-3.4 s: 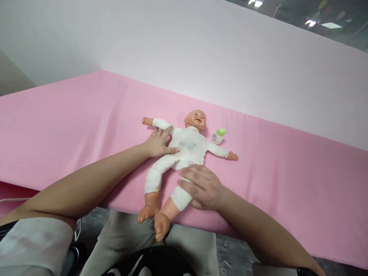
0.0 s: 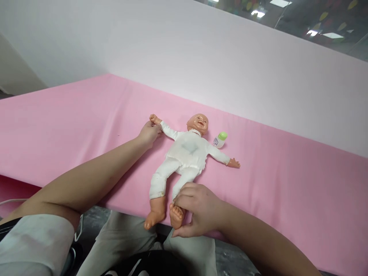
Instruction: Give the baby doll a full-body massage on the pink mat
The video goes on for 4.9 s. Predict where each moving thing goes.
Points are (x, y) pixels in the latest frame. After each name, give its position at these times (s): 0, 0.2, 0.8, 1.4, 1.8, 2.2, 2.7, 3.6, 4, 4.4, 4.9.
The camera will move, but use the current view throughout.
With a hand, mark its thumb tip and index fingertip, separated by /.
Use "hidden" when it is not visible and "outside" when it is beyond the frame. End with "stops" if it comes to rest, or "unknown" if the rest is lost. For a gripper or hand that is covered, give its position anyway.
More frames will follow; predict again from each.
left hand: (163, 125)/(161, 123) (172, 128)/(170, 119) (182, 143)/(189, 134) (164, 124)/(160, 120) (178, 134)/(179, 123) (182, 140)/(187, 131) (162, 124)/(158, 118) (183, 142)/(190, 136) (163, 124)/(163, 122) (166, 124)/(164, 115) (183, 142)/(189, 136)
right hand: (169, 243)/(177, 213) (170, 248)/(173, 212) (193, 168)/(199, 154) (172, 238)/(181, 208) (179, 227)/(184, 200) (193, 170)/(199, 156) (171, 240)/(180, 209) (196, 167)/(204, 152) (177, 221)/(185, 194) (171, 244)/(177, 212) (194, 167)/(201, 154)

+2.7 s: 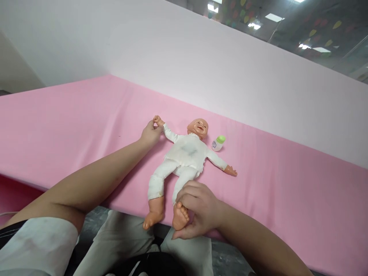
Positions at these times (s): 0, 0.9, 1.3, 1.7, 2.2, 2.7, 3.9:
left hand: (162, 126)/(159, 121) (183, 145)/(189, 139) (163, 126)/(163, 125) (167, 127)/(164, 118) (183, 145)/(189, 139) (162, 128)/(158, 124) unknown
right hand: (172, 241)/(180, 210) (196, 169)/(203, 155) (178, 222)/(186, 195) (172, 245)/(177, 214) (194, 169)/(201, 157) (176, 228)/(180, 201) (181, 215)/(180, 205)

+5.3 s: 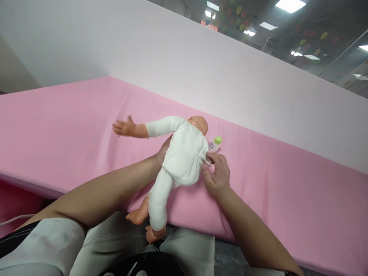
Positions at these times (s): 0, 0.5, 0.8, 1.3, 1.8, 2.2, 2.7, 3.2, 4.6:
baby doll with white cloth body: (184, 155) (182, 157) (182, 156) (189, 153) (191, 152) (193, 151) (192, 152) (192, 152) (191, 157)
right hand: (202, 167)/(205, 153) (198, 166)/(197, 151) (198, 165)/(195, 158) (203, 160)/(203, 164) (185, 169)/(195, 155) (195, 174)/(197, 154) (193, 176)/(195, 151) (193, 171)/(196, 155) (194, 166)/(192, 158)

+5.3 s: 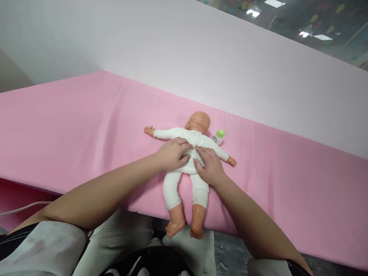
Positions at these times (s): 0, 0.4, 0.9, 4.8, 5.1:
baby doll with white cloth body: (191, 153) (190, 155) (189, 155) hidden (203, 167)

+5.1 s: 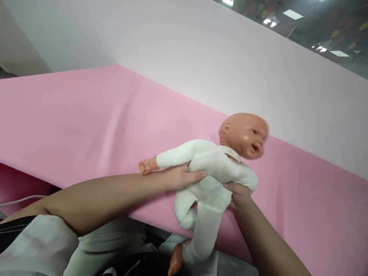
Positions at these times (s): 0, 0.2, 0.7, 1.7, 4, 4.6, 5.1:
baby doll with white cloth body: (213, 178) (208, 175) (203, 165) (201, 163) (195, 165) stops
left hand: (207, 177)/(211, 171) (207, 169)/(206, 169) (201, 156)/(188, 162) (188, 181)/(197, 170) (206, 130)/(203, 122) (204, 128)/(203, 122) (206, 126)/(204, 122)
right hand: (221, 181)/(212, 167) (218, 176)/(210, 166) (213, 166)/(218, 176) (205, 187)/(206, 161) (209, 131)/(214, 126) (212, 132)/(215, 128) (213, 129)/(214, 128)

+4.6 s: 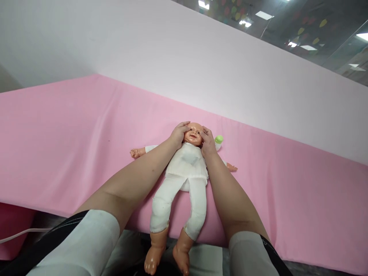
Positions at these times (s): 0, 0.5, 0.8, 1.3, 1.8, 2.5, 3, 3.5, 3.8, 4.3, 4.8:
left hand: (191, 128)/(190, 123) (194, 127)/(192, 123) (191, 128)/(190, 123) (194, 128)/(192, 124) (194, 129)/(190, 121) (191, 128)/(190, 123) (194, 127)/(191, 124) (192, 129)/(191, 123) (195, 127)/(192, 124) (189, 125)/(191, 124) (193, 141)/(189, 127)
right hand: (199, 131)/(203, 127) (200, 128)/(202, 128) (200, 132)/(203, 127) (201, 129)/(203, 128) (200, 131)/(203, 127) (200, 132)/(203, 127) (200, 128)/(202, 128) (198, 130)/(202, 127) (199, 128)/(202, 128) (203, 131)/(203, 128) (191, 142)/(202, 130)

